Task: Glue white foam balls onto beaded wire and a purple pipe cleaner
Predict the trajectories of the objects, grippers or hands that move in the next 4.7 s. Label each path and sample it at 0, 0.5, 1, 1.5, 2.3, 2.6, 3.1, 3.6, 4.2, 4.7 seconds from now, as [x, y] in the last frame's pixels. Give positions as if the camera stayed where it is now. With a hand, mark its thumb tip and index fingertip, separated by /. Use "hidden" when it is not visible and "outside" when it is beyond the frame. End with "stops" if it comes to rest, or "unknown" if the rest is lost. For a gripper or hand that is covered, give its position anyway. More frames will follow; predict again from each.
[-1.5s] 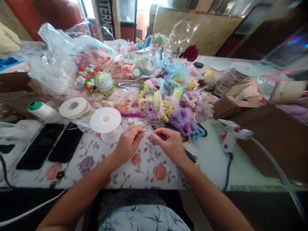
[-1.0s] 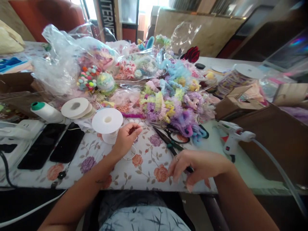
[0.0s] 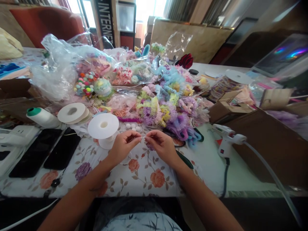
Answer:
thin beaded wire: [143, 137] [144, 139] [144, 139] [144, 139] [144, 138] [143, 138] [132, 137] [128, 141] [132, 139] [134, 137]
black scissors: [175, 140] [175, 140] [175, 140] [175, 140] [175, 140] [175, 140] [169, 135] [179, 126] [158, 144] [159, 146]
left hand: [142, 137]/[141, 138] [142, 138]/[142, 139] [143, 140]/[144, 140] [143, 139]/[143, 141] [141, 139]/[141, 140] [139, 137]/[140, 139] [136, 132]/[134, 134] [135, 131]/[134, 133] [137, 132]/[136, 135] [139, 134]/[138, 136]
right hand: [146, 137]/[146, 138] [147, 139]/[147, 139] [146, 140]/[144, 140] [146, 140]/[145, 139] [147, 139]/[146, 140] [151, 137]/[149, 137] [170, 137]/[170, 131] [180, 132]/[178, 132] [157, 151]/[166, 150] [160, 151]/[169, 152]

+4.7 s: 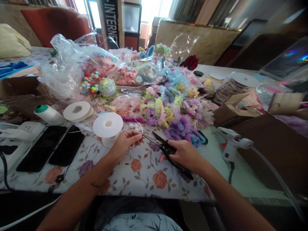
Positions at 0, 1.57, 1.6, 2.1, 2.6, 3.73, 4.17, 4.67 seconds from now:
thin beaded wire: [138, 137] [134, 142] [134, 141] [133, 142] [134, 139] [138, 135] stops
black scissors: [162, 147] [172, 138] stops
green-handled pliers: [171, 151] [171, 151] [171, 151] [174, 151] [162, 154] [160, 157] stops
left hand: [143, 134]/[142, 136] [142, 138]/[141, 133] [142, 138]/[141, 133] [141, 133]/[138, 133] [140, 132]/[139, 130] [141, 136]/[139, 136] stops
right hand: [163, 153]/[172, 154] [171, 147]/[177, 144] [170, 151]/[176, 147] [176, 160]/[176, 155] [162, 160]/[160, 162] [161, 164]/[164, 170] [160, 165]/[163, 170] [161, 165]/[161, 166]

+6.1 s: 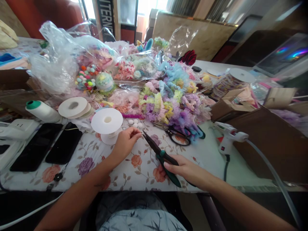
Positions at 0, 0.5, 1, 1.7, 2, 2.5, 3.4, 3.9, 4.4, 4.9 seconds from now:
green-handled pliers: [162, 156] [162, 155] [164, 154] [159, 153] [163, 153] [163, 153] [162, 155] [161, 153] [169, 148] [167, 144]
left hand: [141, 134]/[141, 136] [143, 135]/[142, 137] [145, 136]/[143, 135] [147, 135]/[140, 145] [143, 134]/[143, 136] [142, 135]/[142, 138] [149, 136]/[144, 143] [148, 137]/[140, 143] [142, 133]/[144, 133] [144, 132]/[142, 134]
right hand: [161, 163]/[164, 172] [160, 163]/[166, 171] [161, 163]/[164, 164] [159, 163]/[160, 162] [160, 159]/[163, 167] [161, 161]/[169, 168] [163, 163]/[161, 162] [161, 162]/[161, 163] [171, 154]/[170, 153] [164, 149]/[168, 138]

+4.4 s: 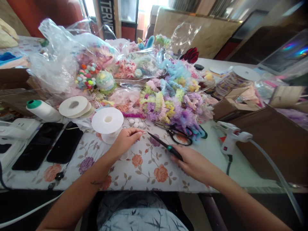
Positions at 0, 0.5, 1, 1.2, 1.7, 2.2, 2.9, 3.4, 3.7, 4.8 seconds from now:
thin beaded wire: [144, 133] [144, 134] [145, 135] [146, 137] [144, 133] [149, 138] [144, 131] stops
green-handled pliers: [170, 148] [168, 144] [181, 148] [181, 148] [181, 148] [181, 148] [170, 146] [165, 150] [164, 150] [161, 150]
left hand: [143, 132]/[145, 133] [144, 131]/[142, 134] [146, 135]/[146, 137] [142, 134]/[142, 136] [143, 131]/[141, 135] [148, 138]/[148, 139] [143, 130]/[144, 133] [143, 130]/[144, 135] [141, 131]/[142, 136] [145, 133]/[146, 139]
right hand: [172, 154]/[171, 153] [165, 149]/[169, 138] [146, 137]/[142, 137] [149, 138]/[146, 140] [155, 148]/[153, 150] [151, 137]/[151, 141] [174, 156]/[175, 148] [163, 156]/[164, 162] unknown

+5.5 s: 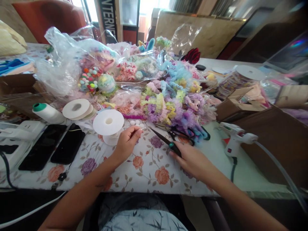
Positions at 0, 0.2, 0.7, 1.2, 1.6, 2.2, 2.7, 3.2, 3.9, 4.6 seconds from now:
thin beaded wire: [143, 129] [146, 131] [148, 139] [149, 137] [146, 135] [148, 136] [149, 137] [148, 137] [148, 136] [135, 136]
left hand: [142, 130]/[142, 135] [144, 133]/[144, 137] [148, 139]/[147, 145] [146, 136]/[147, 143] [146, 134]/[144, 143] [146, 136]/[146, 137] [147, 138]/[147, 138] [147, 138]/[148, 138] [145, 137]/[147, 138] [141, 129]/[139, 130]
right hand: [170, 151]/[171, 149] [167, 150]/[173, 142] [150, 140]/[146, 140] [161, 146]/[159, 146] [147, 136]/[145, 137] [151, 137]/[149, 137] [151, 138]/[149, 139] [150, 138]/[148, 138] [151, 137]/[151, 139] [176, 131]/[174, 131]

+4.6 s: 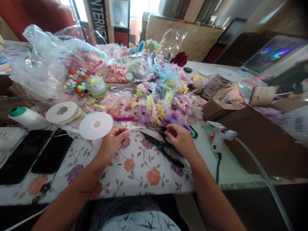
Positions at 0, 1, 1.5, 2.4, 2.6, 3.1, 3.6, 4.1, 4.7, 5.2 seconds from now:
thin beaded wire: [125, 139] [129, 133] [129, 134] [132, 135] [130, 133] [125, 135] [134, 136] [137, 139] [133, 135] [131, 133]
black scissors: [164, 133] [157, 144] [154, 147] [156, 149] [157, 148] [166, 136] [164, 132] [167, 135] stops
left hand: [131, 131]/[130, 133] [132, 131]/[130, 133] [133, 132]/[131, 134] [133, 136]/[139, 134] [130, 134]/[136, 129] [128, 136]/[129, 127] [137, 139]/[134, 137] [138, 140]/[137, 138] [134, 135]/[133, 137] [130, 132]/[129, 134]
right hand: [165, 132]/[164, 131] [157, 154]/[166, 151] [153, 156]/[162, 153] [159, 154]/[165, 156] [161, 152]/[167, 154] [168, 140]/[172, 142] [167, 134]/[166, 130] [139, 140]/[136, 142] [164, 156]/[167, 141] [167, 155]/[170, 152]

